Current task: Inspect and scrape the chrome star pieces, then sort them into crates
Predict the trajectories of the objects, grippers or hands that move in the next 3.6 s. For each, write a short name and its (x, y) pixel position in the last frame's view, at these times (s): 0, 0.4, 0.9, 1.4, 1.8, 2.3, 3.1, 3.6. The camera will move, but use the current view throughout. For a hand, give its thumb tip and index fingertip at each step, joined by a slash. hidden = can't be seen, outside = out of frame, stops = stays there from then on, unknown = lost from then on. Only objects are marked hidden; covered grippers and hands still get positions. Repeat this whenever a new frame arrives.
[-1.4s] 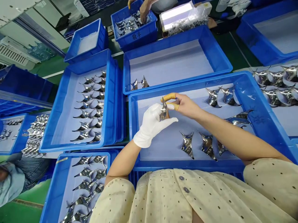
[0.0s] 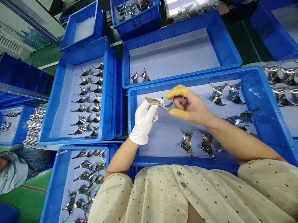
chrome star piece: (157, 103) (158, 107) (160, 109) (161, 108) (160, 107) (159, 106) (177, 100) (152, 110)
thin scraper tool with blue end: (184, 100) (168, 102) (177, 106) (177, 107) (178, 105) (183, 106) (202, 90) (187, 100)
left hand: (156, 103)/(162, 102) (159, 106)/(162, 105) (162, 107)/(161, 107) (161, 107)/(163, 106) (159, 105)/(161, 104) (161, 104)/(161, 107) (174, 115)/(171, 109) (148, 105)/(152, 102)
right hand: (168, 110)/(164, 99) (171, 105)/(158, 98) (166, 108)/(164, 108) (165, 110)/(164, 111) (166, 108)/(165, 108) (166, 122)/(162, 105) (179, 86)/(179, 89) (164, 104)/(172, 106)

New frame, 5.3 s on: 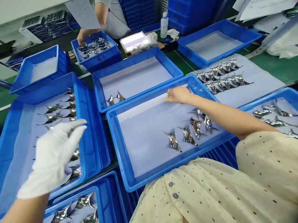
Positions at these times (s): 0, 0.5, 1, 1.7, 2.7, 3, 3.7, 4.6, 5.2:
chrome star piece: (170, 95) (161, 99) (137, 116) (138, 119) (134, 116) (139, 109) (139, 107) (137, 116) (121, 85)
thin scraper tool with blue end: hidden (181, 102) (154, 105) (151, 105) (153, 115) (156, 100) (158, 99) (147, 112) hidden
right hand: (164, 102)/(167, 98) (168, 102)/(168, 96) (139, 112)/(141, 110) (138, 116)/(139, 116) (136, 127)/(137, 116) (139, 100)/(141, 99) (139, 100)/(143, 98) (133, 117)/(133, 113) (131, 92)/(131, 91)

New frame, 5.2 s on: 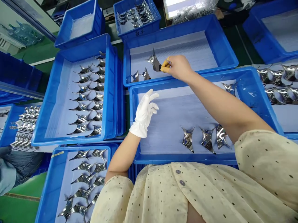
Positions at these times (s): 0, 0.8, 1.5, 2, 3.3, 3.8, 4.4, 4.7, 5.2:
chrome star piece: (155, 62) (155, 72) stops
chrome star piece: (230, 89) (232, 88) (168, 118) (162, 111) (158, 108) (166, 103) (170, 101) (160, 103) (118, 102)
thin scraper tool with blue end: hidden hidden (184, 117) (180, 102) (185, 105) (192, 98) (193, 93) (192, 92) (169, 104)
left hand: (148, 92)/(153, 90) (156, 98)/(157, 95) (171, 123)/(174, 113) (178, 119)/(162, 119) (159, 106)/(161, 112) (147, 106)/(163, 110) (171, 114)/(168, 107) (156, 106)/(155, 99) (119, 97)/(117, 100)
right hand: (162, 73)/(162, 72) (224, 96)/(228, 92) (172, 121)/(170, 115) (163, 108)/(161, 105) (165, 111)/(168, 106) (170, 99)/(170, 95) (173, 87)/(175, 90) (166, 91)/(173, 93) (151, 113)/(151, 108)

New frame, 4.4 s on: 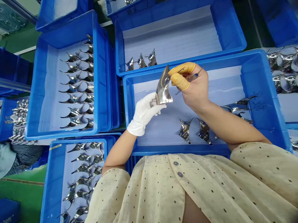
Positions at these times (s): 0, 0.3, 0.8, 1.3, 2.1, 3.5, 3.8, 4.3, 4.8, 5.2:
chrome star piece: (163, 88) (153, 91) (113, 90) (154, 74) (155, 94) (163, 56) stops
chrome star piece: (185, 129) (185, 129) (185, 129) (185, 129) (185, 129) (185, 129) (183, 127) (150, 89) (149, 93) (149, 95)
thin scraper tool with blue end: (191, 79) (190, 78) (164, 94) (180, 83) (180, 84) (191, 104) (188, 110) (183, 81) (171, 92) (171, 94)
left hand: (167, 105)/(164, 97) (151, 96)/(150, 89) (107, 87)/(107, 90) (155, 92)/(148, 93) (153, 94)/(147, 100) (142, 84)/(144, 85) (148, 86)/(151, 89) (156, 92)/(154, 96) (168, 106)/(153, 105) (169, 106)/(153, 107)
right hand: (168, 73)/(171, 77) (161, 78)/(169, 80) (144, 103)/(145, 98) (156, 85)/(160, 78) (159, 87)/(163, 86) (179, 117)/(182, 111) (178, 117)/(179, 117) (159, 86)/(159, 84) (152, 93)/(152, 94) (152, 95)/(151, 95)

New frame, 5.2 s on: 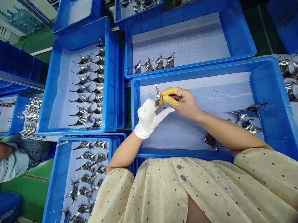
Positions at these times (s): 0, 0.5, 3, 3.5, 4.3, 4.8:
chrome star piece: (158, 98) (158, 96) hidden (87, 48) stops
chrome star piece: (248, 112) (248, 112) (248, 112) (248, 112) (238, 91) (171, 87)
thin scraper tool with blue end: (179, 98) (185, 97) (172, 102) (161, 100) (243, 101) (199, 85)
left hand: (176, 110)/(160, 109) (162, 101)/(156, 104) unknown
right hand: (160, 98)/(158, 98) (164, 99)/(163, 99) (162, 111)/(161, 103) (160, 110)/(160, 102) (228, 102)/(232, 101) (174, 88)/(178, 83)

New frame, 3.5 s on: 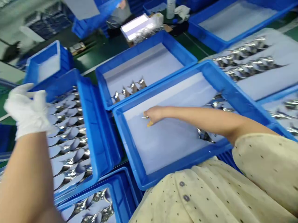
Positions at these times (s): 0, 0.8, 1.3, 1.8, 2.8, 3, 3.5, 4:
chrome star piece: (217, 101) (201, 90) (146, 108) (145, 113) (147, 117) (146, 117) (141, 114) (151, 102)
thin scraper tool with blue end: (147, 117) (207, 95) (168, 98) (165, 101) (165, 103) (166, 103) (165, 114) (170, 90)
right hand: (150, 127)/(147, 119) (199, 99)/(201, 98) (150, 108)/(152, 102) (147, 108)/(147, 107) (147, 111)/(144, 110) (148, 110)/(145, 108) (148, 123)/(148, 120) (153, 87)/(152, 89)

